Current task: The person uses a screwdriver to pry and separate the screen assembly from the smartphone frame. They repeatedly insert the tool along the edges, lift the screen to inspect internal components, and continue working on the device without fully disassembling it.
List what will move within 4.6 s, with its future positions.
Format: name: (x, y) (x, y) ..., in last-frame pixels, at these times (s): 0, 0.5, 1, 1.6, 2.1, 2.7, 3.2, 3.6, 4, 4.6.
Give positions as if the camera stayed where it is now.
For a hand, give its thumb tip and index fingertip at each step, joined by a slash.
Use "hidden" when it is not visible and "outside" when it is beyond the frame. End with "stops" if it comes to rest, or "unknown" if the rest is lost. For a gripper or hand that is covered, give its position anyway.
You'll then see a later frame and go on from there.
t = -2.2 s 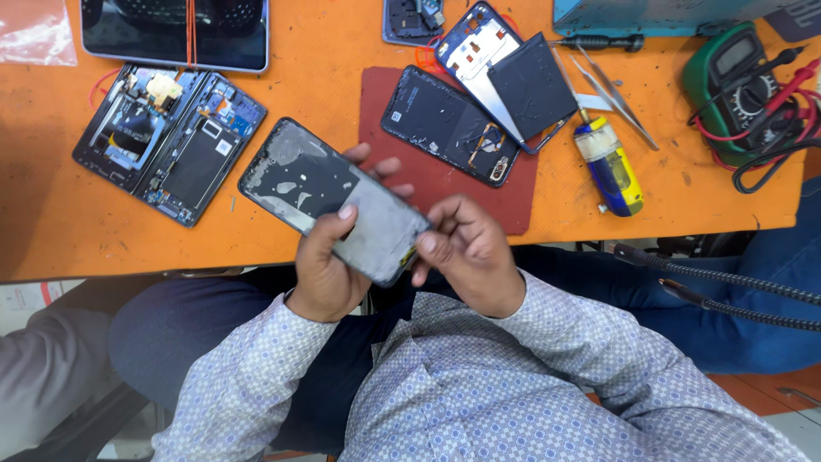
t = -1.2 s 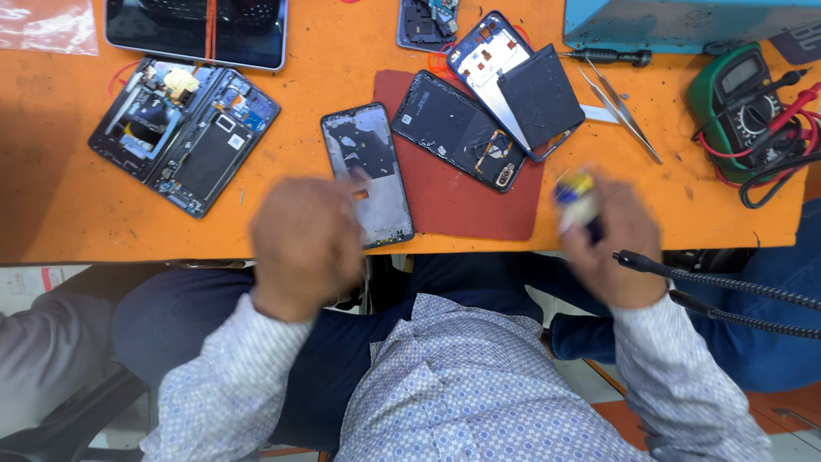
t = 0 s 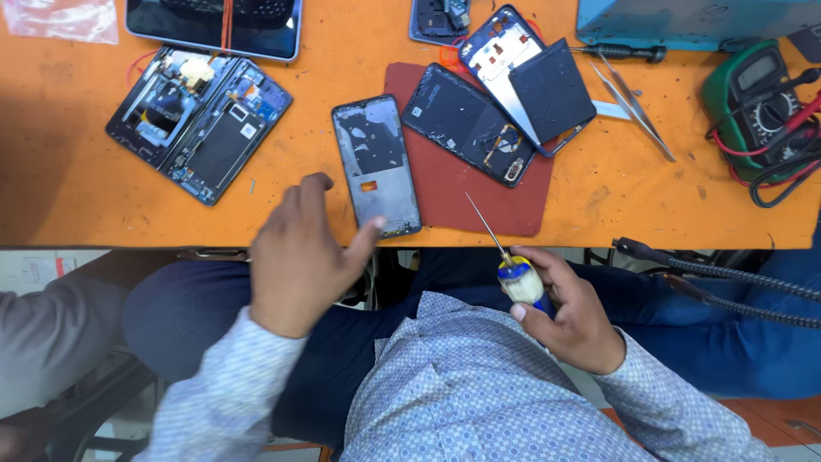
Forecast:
gray and black smartphone frame: (376, 167) (391, 155) (299, 207) (357, 245) (359, 269) (334, 227) stops
blue and yellow electric screwdriver: (522, 285) (533, 269) (535, 274) (519, 274) (503, 259) (515, 241) (513, 230) stops
left hand: (381, 222)/(326, 180) (374, 211)/(349, 194) (249, 221)/(223, 190) (292, 170)/(378, 154) (339, 196)/(415, 193) (356, 177)/(395, 211) (364, 184)/(401, 185) (362, 188)/(406, 183) (360, 183)/(402, 185) (363, 179)/(402, 187)
right hand: (517, 309)/(518, 252) (527, 287)/(526, 243) (528, 292)/(528, 240) (515, 299)/(518, 240) (510, 281)/(497, 229) (526, 264)/(498, 229) (528, 257)/(496, 220) (530, 253)/(498, 218) (528, 256)/(494, 223) (531, 257)/(493, 225)

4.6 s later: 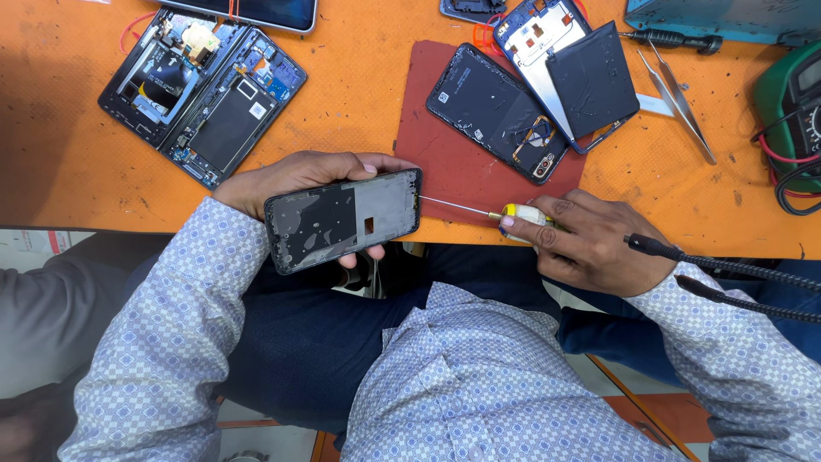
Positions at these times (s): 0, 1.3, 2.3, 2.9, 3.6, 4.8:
blue and yellow electric screwdriver: (526, 223) (522, 239) (515, 263) (506, 274) (498, 281) (509, 268)
left hand: (369, 168)/(410, 176) (368, 169)/(412, 172) (363, 158)/(406, 154) stops
right hand: (542, 253)/(505, 218) (538, 268)/(502, 240) (532, 288)/(500, 245) (516, 298)/(495, 250) (508, 304)/(486, 256) (527, 294)/(496, 249)

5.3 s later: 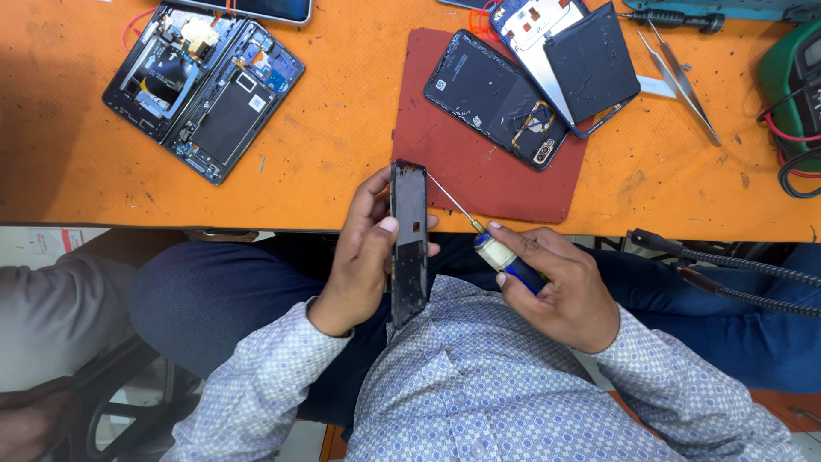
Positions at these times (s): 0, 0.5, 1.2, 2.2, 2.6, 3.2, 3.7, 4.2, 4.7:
gray and black smartphone frame: (409, 243) (412, 246) (409, 244) (394, 231) (377, 194) stops
blue and yellow electric screwdriver: (500, 257) (494, 262) (498, 263) (508, 261) (507, 241) stops
left hand: (388, 222)/(394, 170) (390, 229)/(393, 172) (385, 228)/(391, 171) (363, 200)/(395, 164) (356, 149)/(401, 128) (348, 150)/(393, 129) (347, 149)/(394, 127) (348, 148)/(394, 126) (349, 149)/(390, 121)
right hand: (504, 280)/(494, 225) (499, 288)/(488, 230) (503, 291)/(490, 234) (520, 286)/(498, 233) (517, 265)/(498, 214) (522, 263)/(498, 215) (522, 264)/(495, 219) stops

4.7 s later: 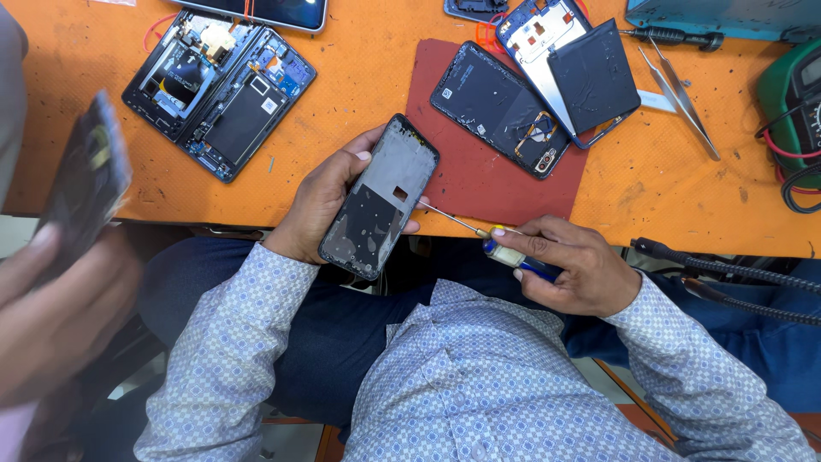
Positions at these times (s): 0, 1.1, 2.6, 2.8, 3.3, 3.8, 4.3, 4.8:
blue and yellow electric screwdriver: (511, 253) (508, 254) (511, 241) (511, 243) (513, 245) (509, 250) (508, 251) (507, 272)
right hand: (527, 278)/(496, 232) (525, 279)/(494, 234) (523, 264)/(497, 217) (526, 268)/(495, 221) (530, 270)/(494, 224) (529, 271)/(490, 229) (528, 272)/(491, 233) (526, 293)/(487, 259)

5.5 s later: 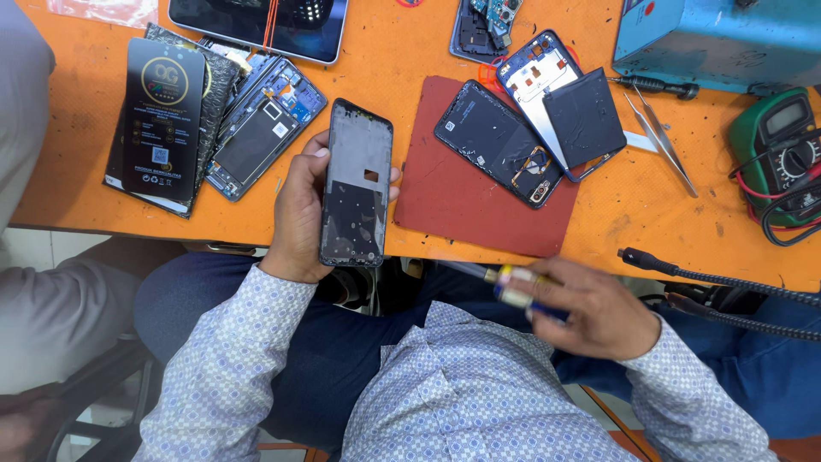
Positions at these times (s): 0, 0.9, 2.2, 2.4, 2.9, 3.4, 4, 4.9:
gray and black smartphone frame: (355, 184) (351, 179) (372, 181) (372, 172) (375, 161) (374, 163) (364, 160) (362, 162)
blue and yellow electric screwdriver: (521, 290) (509, 307) (518, 297) (501, 293) (493, 282) (495, 282) (493, 276) (492, 284)
left hand: (320, 150)/(356, 131) (310, 141)/(364, 132) (332, 148)/(393, 139) (332, 144)/(394, 137) (336, 137)/(398, 129) (335, 139)/(394, 130) (324, 151)/(368, 119) (322, 152)/(366, 120)
right hand: (538, 316)/(506, 276) (525, 332)/(494, 293) (528, 318)/(511, 274) (513, 318)/(493, 273) (507, 302)/(480, 259) (508, 304)/(483, 258) (501, 301)/(482, 252) (505, 307)/(481, 259)

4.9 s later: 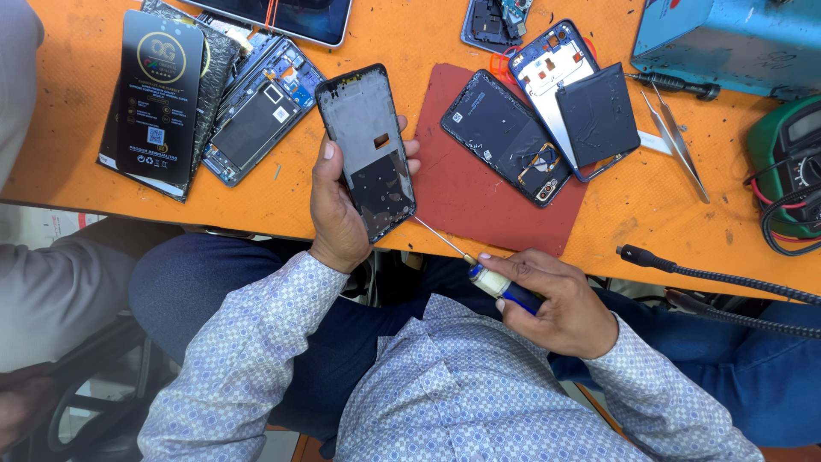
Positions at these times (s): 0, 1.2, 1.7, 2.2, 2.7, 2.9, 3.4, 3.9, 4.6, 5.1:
gray and black smartphone frame: (367, 153) (412, 161) (413, 166) (409, 163) (364, 135) stops
blue and yellow electric screwdriver: (495, 282) (508, 277) (502, 283) (486, 288) (485, 284) (486, 282) (482, 282) (477, 282) (476, 285) (469, 281)
left hand: (326, 141)/(373, 109) (382, 129)/(436, 138) (383, 134)/(431, 131) (374, 125)/(432, 132) (316, 116)/(386, 99) (317, 122)/(386, 101) (320, 125)/(384, 103) stops
right hand: (507, 306)/(485, 256) (520, 302)/(489, 267) (516, 309)/(485, 273) (500, 313)/(472, 274) (496, 307)/(480, 258) (493, 304)/(483, 254) (492, 306)/(478, 255) (487, 306)/(471, 257) (486, 305)/(471, 260) (482, 305)/(461, 258)

